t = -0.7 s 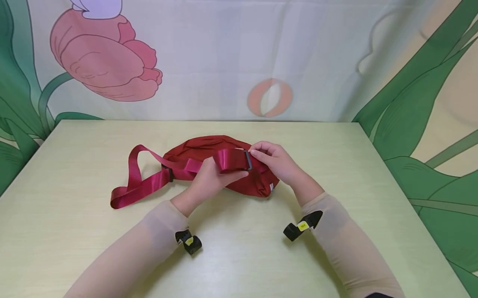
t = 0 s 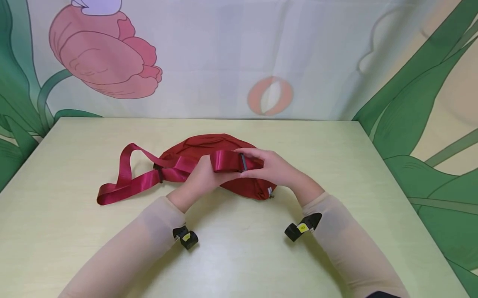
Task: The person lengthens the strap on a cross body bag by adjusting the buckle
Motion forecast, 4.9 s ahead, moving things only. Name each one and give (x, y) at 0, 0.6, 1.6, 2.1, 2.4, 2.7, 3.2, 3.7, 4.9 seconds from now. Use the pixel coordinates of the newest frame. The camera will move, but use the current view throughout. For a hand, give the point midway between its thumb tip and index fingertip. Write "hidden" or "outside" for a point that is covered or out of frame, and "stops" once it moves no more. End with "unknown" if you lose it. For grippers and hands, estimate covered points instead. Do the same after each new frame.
left hand: (241, 163) (236, 168) (234, 170) (224, 167) (226, 166) (233, 168) (227, 168) (228, 165) (233, 167)

